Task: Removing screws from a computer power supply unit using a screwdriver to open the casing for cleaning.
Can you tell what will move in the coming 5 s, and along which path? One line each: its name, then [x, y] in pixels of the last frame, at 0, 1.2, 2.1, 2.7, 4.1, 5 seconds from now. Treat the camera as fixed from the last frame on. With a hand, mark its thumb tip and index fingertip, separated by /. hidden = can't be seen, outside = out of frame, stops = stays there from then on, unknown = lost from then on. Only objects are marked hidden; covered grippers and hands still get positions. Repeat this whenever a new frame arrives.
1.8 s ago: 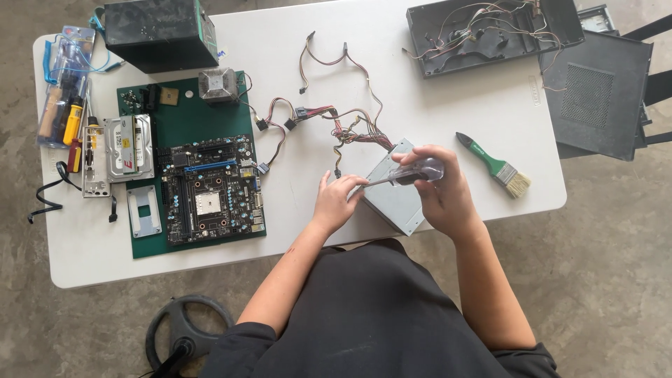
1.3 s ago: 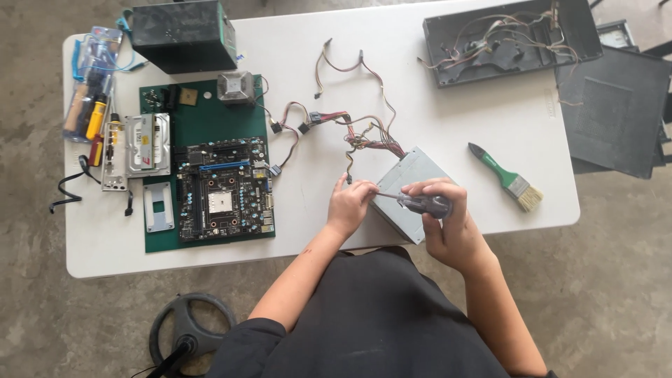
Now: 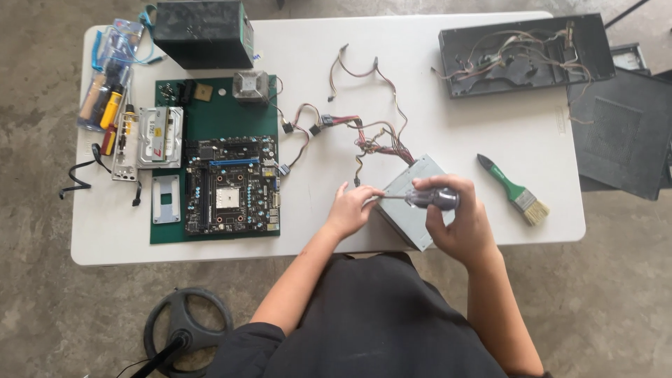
clear-handled screwdriver: [420, 197] [411, 191] [416, 185] [407, 190] [413, 181] [432, 189]
left hand: [377, 201]/[384, 194] [418, 203]/[426, 166] [428, 197]/[428, 171] [411, 206]/[422, 180] [429, 194]/[422, 165] [374, 202]/[384, 190]
right hand: [425, 201]/[434, 180] [410, 194]/[400, 183] [415, 191]/[416, 172] [429, 186]/[409, 164] [404, 195]/[422, 159] [434, 191]/[444, 161]

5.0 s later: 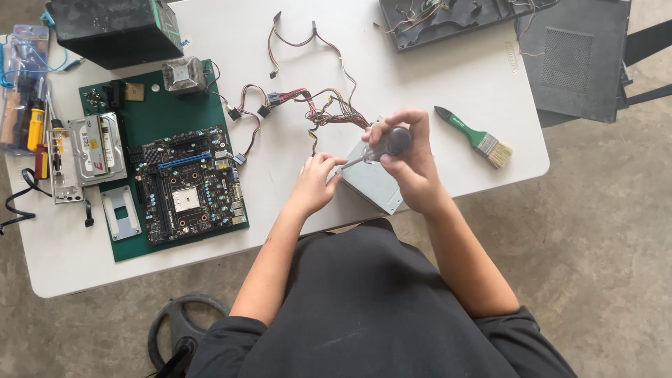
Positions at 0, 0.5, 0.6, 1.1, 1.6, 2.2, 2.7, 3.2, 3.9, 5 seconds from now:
clear-handled screwdriver: [378, 151] [383, 150] [388, 153] [399, 157] [465, 174] [455, 191] [425, 180] [455, 189] [458, 217] [437, 209]
left hand: [339, 176]/[346, 162] [340, 173]/[342, 168] [341, 174]/[342, 168] [342, 172]/[342, 170] [225, 145]/[223, 144] [80, 101]/[80, 102] [38, 117]/[46, 113] [301, 173]/[311, 171] [393, 213]/[400, 212] [390, 208]/[395, 209]
right hand: [381, 153]/[385, 120] [411, 151]/[410, 112] [422, 150]/[423, 116] [434, 163]/[437, 131] [533, 159]/[535, 144] [496, 166]/[483, 158] [455, 162]/[452, 169] [469, 191]/[520, 183] [450, 221]/[498, 211] [434, 221]/[444, 207]

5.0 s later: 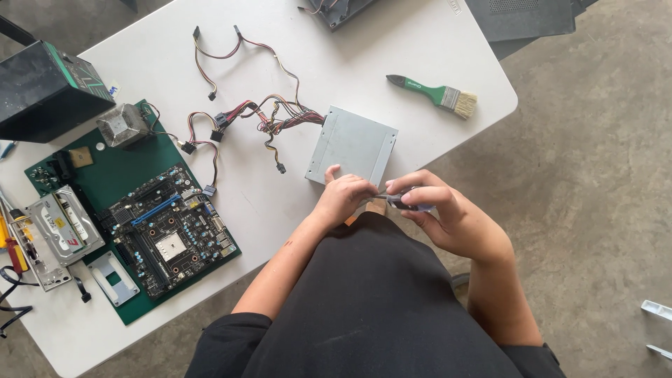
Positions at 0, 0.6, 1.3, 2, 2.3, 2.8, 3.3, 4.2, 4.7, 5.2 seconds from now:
clear-handled screwdriver: [401, 201] [401, 203] [381, 192] [382, 190] [381, 183] [377, 186] [386, 185] [321, 154] [303, 142] [299, 148]
grey power supply unit with cables: [352, 150] [352, 150] [352, 150] [352, 150] [352, 150] [352, 150] [352, 150] [298, 122] [276, 124] [276, 124]
left hand: [371, 193]/[376, 194] [401, 215]/[412, 183] [401, 205]/[392, 168] [408, 200]/[396, 163] [377, 199]/[387, 162] [393, 199]/[373, 136] [406, 198]/[390, 155] [304, 178]/[300, 134] [315, 152]/[297, 142] [310, 151]/[298, 136]
right hand: [403, 211]/[406, 198] [431, 228]/[393, 190] [388, 219]/[402, 193] [370, 224]/[385, 171] [398, 180]/[382, 162] [385, 200]/[387, 152] [369, 219]/[387, 167] [305, 168]/[301, 134] [282, 160]/[292, 114] [277, 165]/[293, 120]

